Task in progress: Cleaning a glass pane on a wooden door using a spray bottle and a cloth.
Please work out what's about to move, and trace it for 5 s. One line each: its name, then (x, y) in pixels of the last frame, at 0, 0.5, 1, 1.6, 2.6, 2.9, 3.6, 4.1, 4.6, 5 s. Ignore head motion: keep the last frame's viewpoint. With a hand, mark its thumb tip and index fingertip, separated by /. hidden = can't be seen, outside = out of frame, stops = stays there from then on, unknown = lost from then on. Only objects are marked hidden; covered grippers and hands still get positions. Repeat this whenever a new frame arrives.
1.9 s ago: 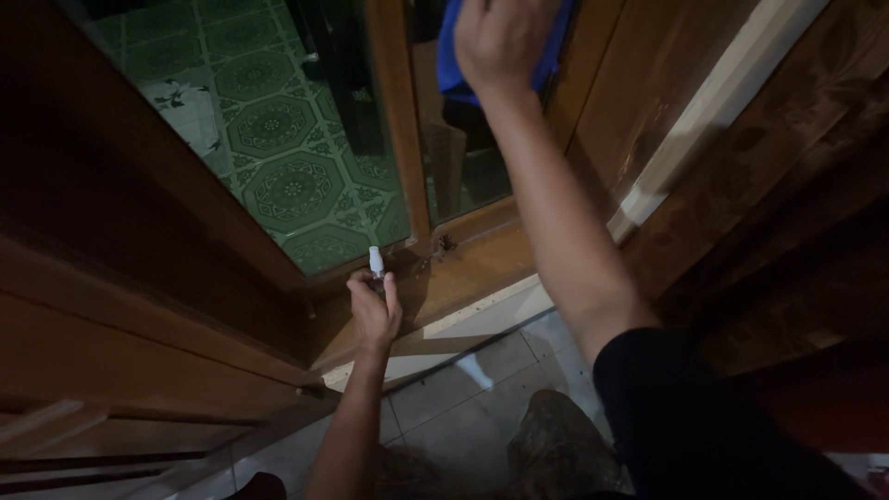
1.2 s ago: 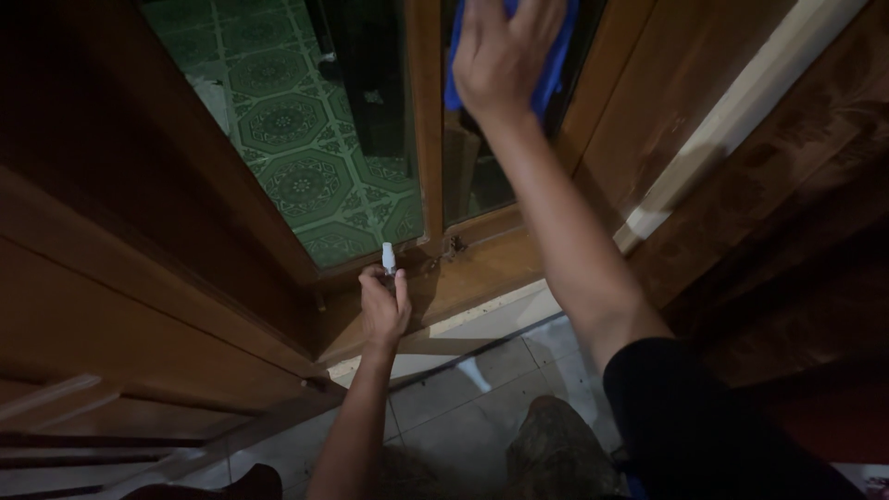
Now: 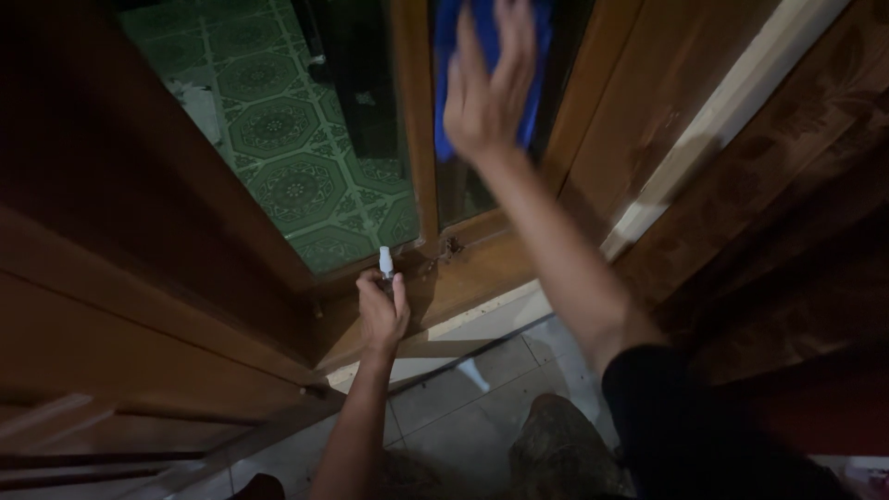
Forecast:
blue cloth: (489, 76) (489, 179) (439, 222) (462, 307) (409, 414) (431, 449) (426, 447) (388, 456) (373, 456) (374, 464)
small clear spray bottle with white nozzle: (386, 271) (386, 273) (384, 279) (375, 359) (440, 377) (466, 398) (459, 416) (520, 222) (460, 108) (438, 55)
left hand: (399, 276)/(377, 271) (399, 276)/(378, 274) (394, 279)/(375, 277) (380, 370)/(384, 354) (456, 415)/(425, 394) (420, 421)/(408, 392) (416, 408)/(411, 393) (330, 426)/(338, 407) (318, 427)/(325, 410) (320, 432)/(330, 414)
right hand: (457, 56)/(461, 17) (512, 157)/(536, 139) (478, 201)/(499, 185) (480, 271)/(493, 253) (442, 380)/(426, 357) (477, 386)/(435, 380) (464, 421)/(437, 391) (494, 227)/(517, 165) (443, 100)/(449, 23) (430, 61)/outside

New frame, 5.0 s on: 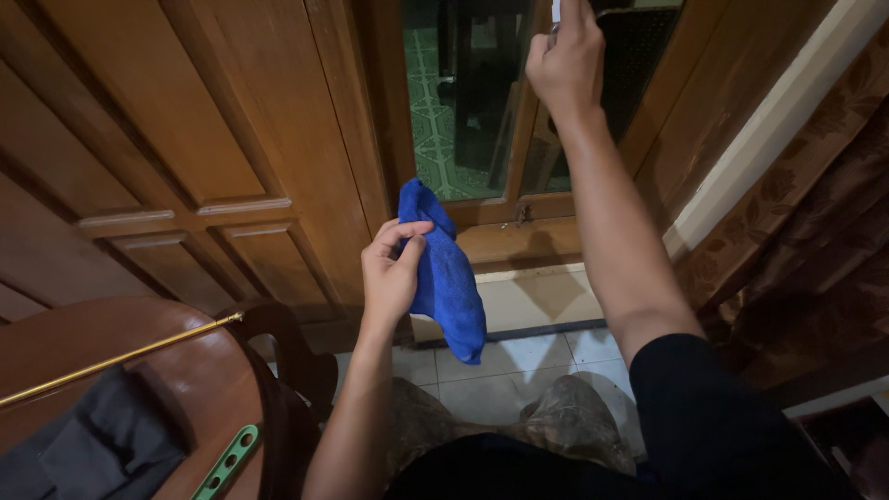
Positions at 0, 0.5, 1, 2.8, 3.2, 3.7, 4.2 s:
blue cloth: (444, 274) (443, 277) (444, 284) (440, 293) (440, 294) (471, 268) (524, 19)
small clear spray bottle with white nozzle: (556, 22) (523, 27) (496, 132) hidden (549, 85) (468, 251) (404, 83)
left hand: (420, 237)/(429, 228) (421, 237)/(430, 229) (424, 248)/(432, 239) (418, 260)/(425, 251) (420, 258)/(428, 251) (478, 247)/(472, 240) (428, 85)/(402, 87)
right hand: (549, 29)/outside (519, 36)/outside (493, 138)/(491, 96) (470, 24)/(476, 25) (524, 101)/(560, 53) (462, 275)/(494, 234) (523, 36)/(537, 1)

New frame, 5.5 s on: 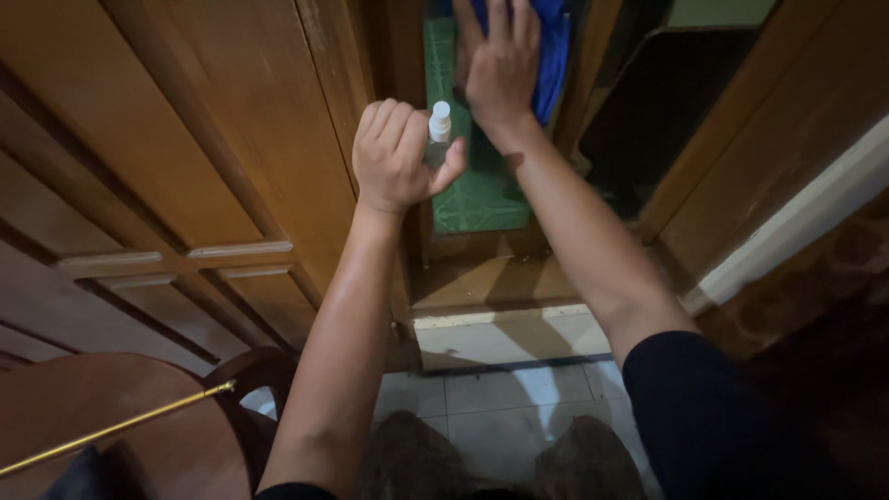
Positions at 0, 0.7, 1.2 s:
right hand: (464, 43)/outside (449, 51)/outside (446, 19)/outside

